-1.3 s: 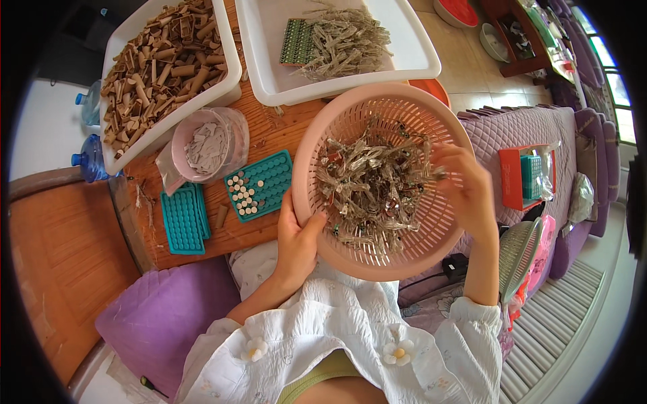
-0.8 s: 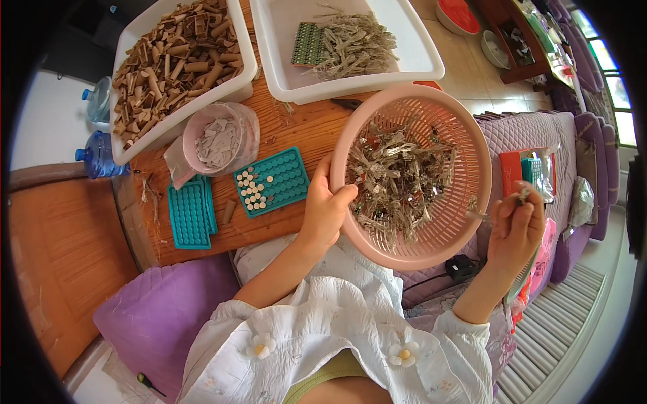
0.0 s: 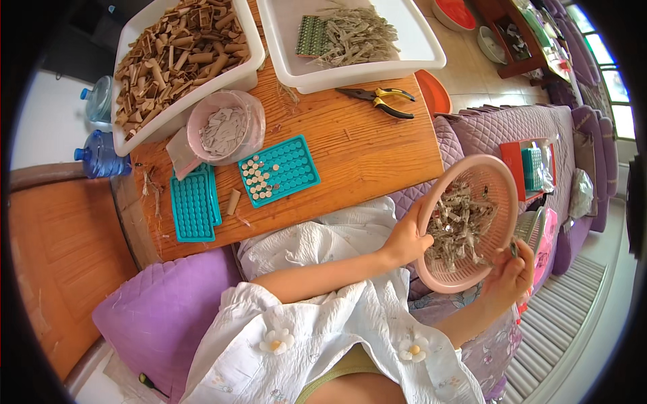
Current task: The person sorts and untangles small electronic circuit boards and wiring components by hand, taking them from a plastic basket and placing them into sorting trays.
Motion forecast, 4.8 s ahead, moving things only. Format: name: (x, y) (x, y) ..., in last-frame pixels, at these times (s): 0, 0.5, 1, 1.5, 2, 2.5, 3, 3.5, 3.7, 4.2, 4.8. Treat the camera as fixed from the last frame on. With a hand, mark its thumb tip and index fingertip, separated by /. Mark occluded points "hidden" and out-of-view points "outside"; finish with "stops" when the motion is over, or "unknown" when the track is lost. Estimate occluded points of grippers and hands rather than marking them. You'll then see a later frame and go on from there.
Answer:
pink plastic basket of wired components: (466, 223) (448, 227) (446, 227) (448, 226) (447, 226) (463, 225) (384, 12) outside outside outside (349, 6)
green plastic basket of cardboard tubes: (532, 232) (532, 232) (532, 232) (532, 232) (532, 232) (532, 232) (532, 232) (524, 244) (524, 246) (475, 216) (467, 218)
small wired circuit component: (513, 248) (521, 238) (511, 225) (511, 241) (514, 230) (540, 265) (511, 262) hidden hidden hidden hidden
left hand: (428, 235)/(427, 194) (411, 222)/(410, 198) (411, 227)/(401, 199) (449, 247)/(453, 238) (404, 232)/(397, 214) (413, 236)/(415, 211) (320, 48)/(307, 40) (289, 11)/(293, 21) outside/(281, 2) (296, 2)/(300, 11) (237, 16)/(247, 28)
right hand: (521, 259)/(514, 240) (530, 243)/(533, 232) (516, 231)/(516, 226) (525, 233)/(524, 227) (519, 234)/(519, 226) (546, 275)/(548, 265) (541, 256)/(536, 257) (523, 269)/(510, 263) (513, 260)/(508, 260) (472, 265)/(471, 266) (433, 271)/(430, 260)

